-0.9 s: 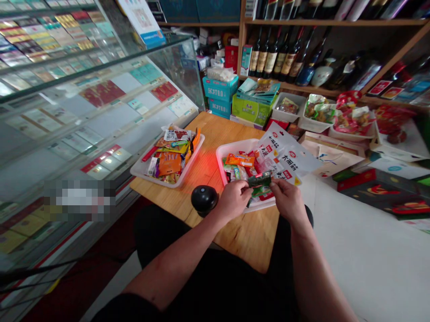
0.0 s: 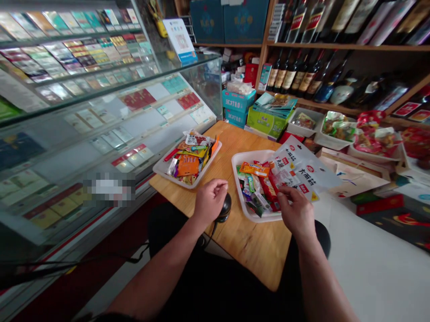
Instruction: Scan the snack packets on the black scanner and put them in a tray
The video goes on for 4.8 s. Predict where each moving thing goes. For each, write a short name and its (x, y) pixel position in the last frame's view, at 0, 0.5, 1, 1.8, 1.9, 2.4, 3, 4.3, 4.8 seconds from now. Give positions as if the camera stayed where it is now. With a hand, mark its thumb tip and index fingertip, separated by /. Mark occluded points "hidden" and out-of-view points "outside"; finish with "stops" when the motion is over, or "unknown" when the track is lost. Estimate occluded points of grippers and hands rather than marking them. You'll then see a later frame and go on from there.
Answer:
orange snack pouch: (186, 165) (186, 165) (186, 166) (179, 157) (179, 162) (186, 159) (208, 162) (220, 171) (220, 172)
left hand: (227, 186)/(228, 184) (184, 176)/(183, 166) (176, 174)/(179, 167) (169, 162)/(175, 161) (163, 159)/(168, 157) (166, 155)/(161, 144) (194, 172)/(196, 176) (207, 176)/(209, 178) (207, 177)/(210, 178)
right hand: (281, 194)/(279, 191) (238, 185)/(236, 182) (217, 186)/(215, 184) (201, 175)/(199, 174) (199, 173)/(197, 169) (196, 165)/(198, 171) (215, 170)/(219, 177) (228, 182)/(231, 189) (228, 183)/(231, 190)

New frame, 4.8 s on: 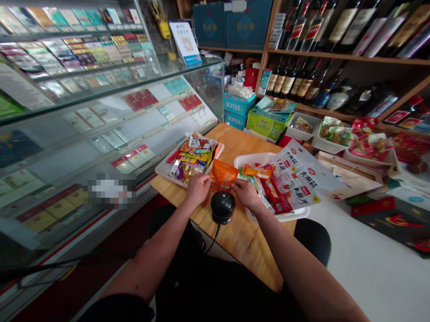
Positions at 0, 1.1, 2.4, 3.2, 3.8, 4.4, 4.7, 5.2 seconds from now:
orange snack pouch: (224, 174) (292, 171) (295, 189) (296, 192) stops
yellow candy pouch: (192, 157) (192, 157) (192, 157) (200, 154) (199, 150) (222, 166) (233, 169) (229, 170)
left hand: (211, 179)/(214, 181) (275, 174)/(278, 171) (262, 187)/(264, 180) (209, 160)/(209, 162) (189, 147)/(192, 146) (209, 155)/(212, 155) (217, 163)/(215, 159) (244, 199)/(237, 178)
right hand: (232, 185)/(235, 192) (298, 185)/(293, 189) (305, 191)/(311, 183) (258, 185)/(254, 184) (243, 179)/(239, 178) (240, 177)/(239, 172) (243, 182)/(241, 183) (239, 201)/(239, 191)

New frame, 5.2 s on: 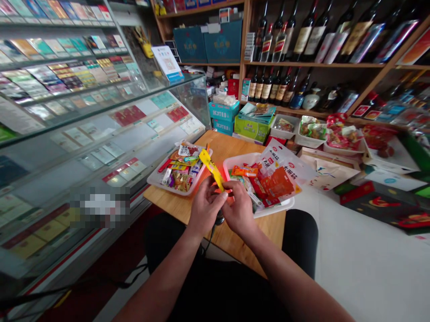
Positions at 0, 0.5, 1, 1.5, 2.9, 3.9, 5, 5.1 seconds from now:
yellow candy pouch: (212, 169) (205, 188) (210, 180) (214, 169) (229, 162) (243, 170) (231, 170) (231, 170)
gold snack packet with red logo: (180, 178) (180, 178) (180, 178) (180, 178) (180, 178) hidden (172, 169) (171, 170)
left hand: (226, 192)/(220, 176) (203, 200)/(206, 192) (204, 192)/(207, 187) (204, 177)/(206, 177) (221, 172)/(221, 169) (197, 172)/(201, 170) (164, 162)/(167, 161) (159, 163)/(163, 163)
right hand: (223, 196)/(223, 187) (228, 207)/(229, 198) (225, 195)/(226, 197) (226, 183)/(227, 186) (246, 175)/(243, 175) (243, 188)/(242, 190) (185, 173)/(189, 170) (184, 175)/(186, 174)

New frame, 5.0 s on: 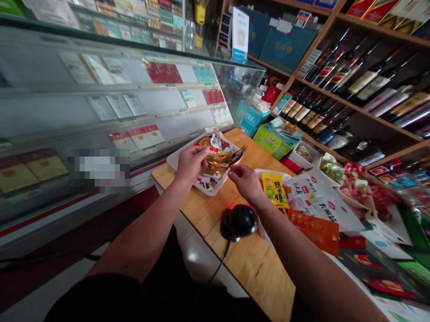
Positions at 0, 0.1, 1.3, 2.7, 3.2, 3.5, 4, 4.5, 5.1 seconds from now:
gold snack packet with red logo: (216, 162) (216, 163) (226, 164) (239, 166) (248, 176) (249, 182) (256, 179) (280, 193) (284, 194)
left hand: (210, 150)/(210, 150) (206, 150)/(207, 150) (221, 162)/(225, 161) (237, 171)/(230, 176) (241, 179)/(240, 181) (244, 182)/(243, 183) (250, 182)/(248, 177) (251, 185)/(250, 183) (218, 165)/(214, 162)
right hand: (228, 173)/(229, 170) (225, 174)/(225, 174) (235, 170)/(235, 173) (257, 177)/(254, 171) (257, 190)/(256, 194) (257, 192)/(254, 193) (271, 191)/(267, 192) (297, 196)/(294, 193) (263, 183)/(259, 182)

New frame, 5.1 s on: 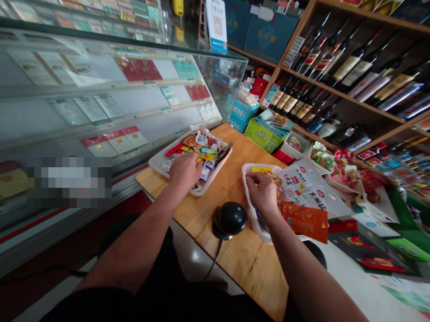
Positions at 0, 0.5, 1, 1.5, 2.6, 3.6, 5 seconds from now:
small white snack packet: (191, 171) (191, 171) (197, 172) (211, 181) (259, 202) (249, 183) (248, 184)
left hand: (202, 163)/(198, 161) (184, 162)/(171, 160) (189, 163)/(184, 159) (204, 185)/(198, 177) (251, 223)/(238, 198) (249, 189)/(242, 184) (248, 188)/(244, 185)
right hand: (249, 178)/(246, 177) (249, 182)/(245, 183) (276, 210)/(270, 208) (267, 220)/(260, 218) (274, 220)/(271, 206) (263, 198)/(256, 190) (262, 198)/(257, 191)

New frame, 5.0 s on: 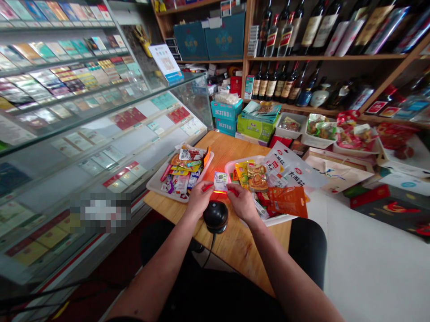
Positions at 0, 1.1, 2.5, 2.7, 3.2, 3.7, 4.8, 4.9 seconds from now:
small white snack packet: (220, 182) (270, 201) stops
purple candy stick pack: (170, 182) (170, 182) hidden hidden hidden (160, 181) (196, 191) (197, 192)
left hand: (216, 186)/(215, 184) (277, 225)/(281, 212) (173, 192)/(167, 184) (171, 189)/(167, 184) (157, 187)/(157, 186) (143, 188)/(146, 186) (176, 191)/(178, 186) (178, 192)/(179, 188)
right hand: (229, 192)/(226, 186) (277, 207)/(277, 199) (173, 189)/(175, 191) (166, 187)/(169, 192) (167, 190)/(171, 195) (172, 182)/(176, 180) (216, 187)/(211, 178) (219, 190)/(211, 183)

